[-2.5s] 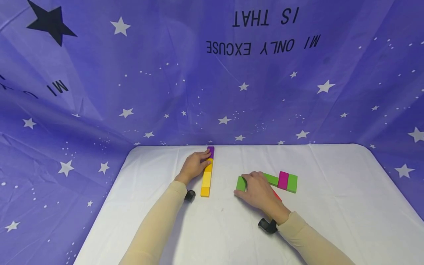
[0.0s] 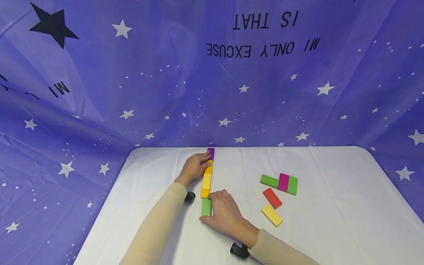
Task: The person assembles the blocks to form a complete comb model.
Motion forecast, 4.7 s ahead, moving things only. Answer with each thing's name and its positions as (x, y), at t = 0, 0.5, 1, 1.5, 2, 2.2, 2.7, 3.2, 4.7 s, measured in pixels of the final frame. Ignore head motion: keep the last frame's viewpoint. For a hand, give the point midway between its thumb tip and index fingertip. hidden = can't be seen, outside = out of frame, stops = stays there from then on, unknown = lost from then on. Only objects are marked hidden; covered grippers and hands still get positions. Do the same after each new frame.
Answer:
right hand: (203, 210) (200, 211) (201, 211) (201, 211) (201, 210) (201, 209) (202, 208) (222, 198) (269, 214)

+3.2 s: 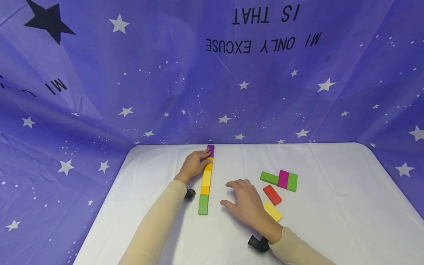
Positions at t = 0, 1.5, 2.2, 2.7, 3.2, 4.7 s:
yellow rectangular block: (273, 211) (273, 211) (272, 212) (268, 211) (258, 211) (216, 220)
right hand: (222, 195) (269, 211) (268, 217) (264, 215) (254, 215) (211, 224)

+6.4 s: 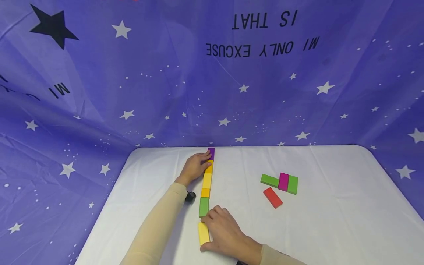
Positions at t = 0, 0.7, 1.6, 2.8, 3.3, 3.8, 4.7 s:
green rectangular block: (270, 180) (270, 180) (270, 180) (270, 180) (270, 180) (269, 180) (262, 175)
right hand: (199, 237) (202, 235) (200, 231) (242, 187) (266, 178) (270, 181) (262, 172)

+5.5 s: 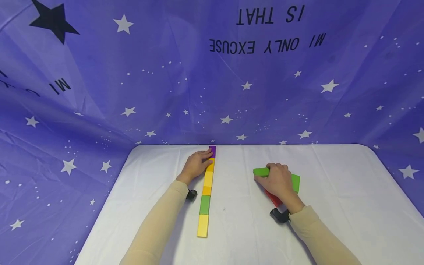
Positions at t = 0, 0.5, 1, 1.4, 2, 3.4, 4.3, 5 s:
green rectangular block: (262, 172) (256, 164) (247, 157) (239, 154) (229, 151) (225, 151) stops
right hand: (261, 172) (254, 164) (245, 157) (237, 155) (227, 151) (227, 150) (225, 148) (238, 154)

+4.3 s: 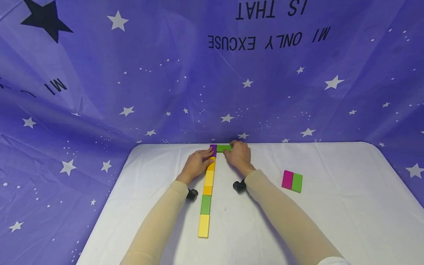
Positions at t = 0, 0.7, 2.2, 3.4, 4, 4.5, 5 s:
red rectangular block: (272, 194) (272, 194) (277, 196) (262, 196) (260, 184) (251, 173) (244, 167)
right hand: (226, 147) (239, 153) (279, 200) (261, 197) (259, 185) (249, 174) (242, 167)

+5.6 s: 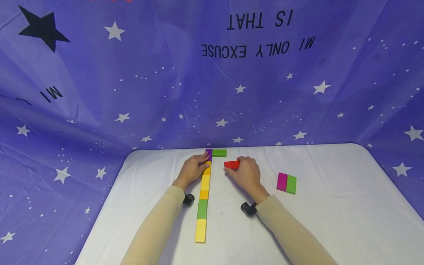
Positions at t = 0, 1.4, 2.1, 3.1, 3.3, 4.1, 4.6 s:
red rectangular block: (232, 165) (225, 164) (220, 164) stops
right hand: (230, 165) (227, 163) (221, 162) (221, 161) (223, 161) (248, 167) (272, 173)

